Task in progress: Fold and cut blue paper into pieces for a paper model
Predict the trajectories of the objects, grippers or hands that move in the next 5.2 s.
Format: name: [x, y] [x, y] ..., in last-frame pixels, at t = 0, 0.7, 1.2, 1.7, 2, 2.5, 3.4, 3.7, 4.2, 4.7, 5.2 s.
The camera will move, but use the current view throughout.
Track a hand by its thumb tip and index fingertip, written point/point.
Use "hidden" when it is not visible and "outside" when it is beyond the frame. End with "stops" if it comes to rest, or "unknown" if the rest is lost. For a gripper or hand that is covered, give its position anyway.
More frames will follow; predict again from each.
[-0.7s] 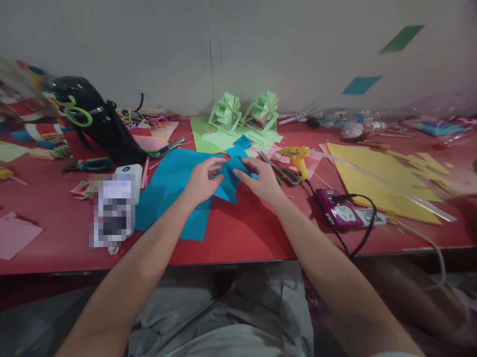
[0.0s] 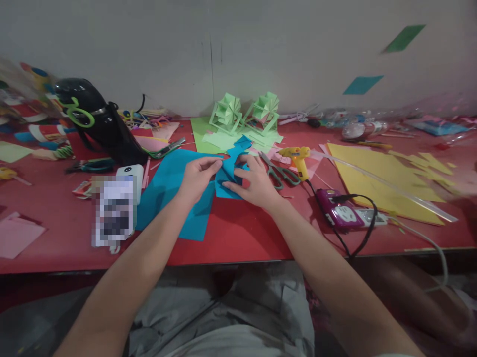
small folded blue paper: [230, 178] [238, 176] [235, 185] [227, 165] [233, 168] [237, 178] [237, 180] [235, 179] [234, 177] [231, 166] [233, 166]
left hand: [225, 162]/[224, 161] [224, 160]/[224, 162] [234, 172]/[236, 167] [217, 163]/[215, 163] [227, 169]/[224, 168] [234, 181]/[233, 170] [235, 172]/[233, 176] [229, 168]/[227, 171] [230, 165]/[226, 172] [222, 159]/[221, 168] [225, 159]/[221, 167]
right hand: [226, 183]/[231, 181] [243, 168]/[236, 163] [237, 177]/[225, 174] [242, 166]/[245, 169] [235, 169]/[238, 169] [236, 171]/[232, 173] [236, 172]/[232, 174] [234, 173]/[226, 172] [234, 176]/[224, 173] [242, 160]/[244, 159] [237, 167]/[241, 161]

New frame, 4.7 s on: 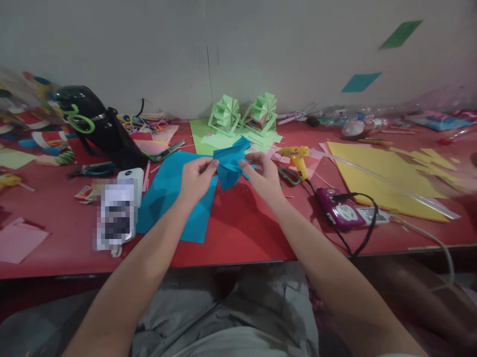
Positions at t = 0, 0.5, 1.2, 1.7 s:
left hand: [220, 160]/[219, 169] [224, 161]/[220, 168] [229, 169]/[226, 173] [228, 170]/[224, 174]
right hand: [240, 161]/[242, 160] [235, 168]/[239, 162] [237, 166]/[237, 166] [239, 165]/[243, 176]

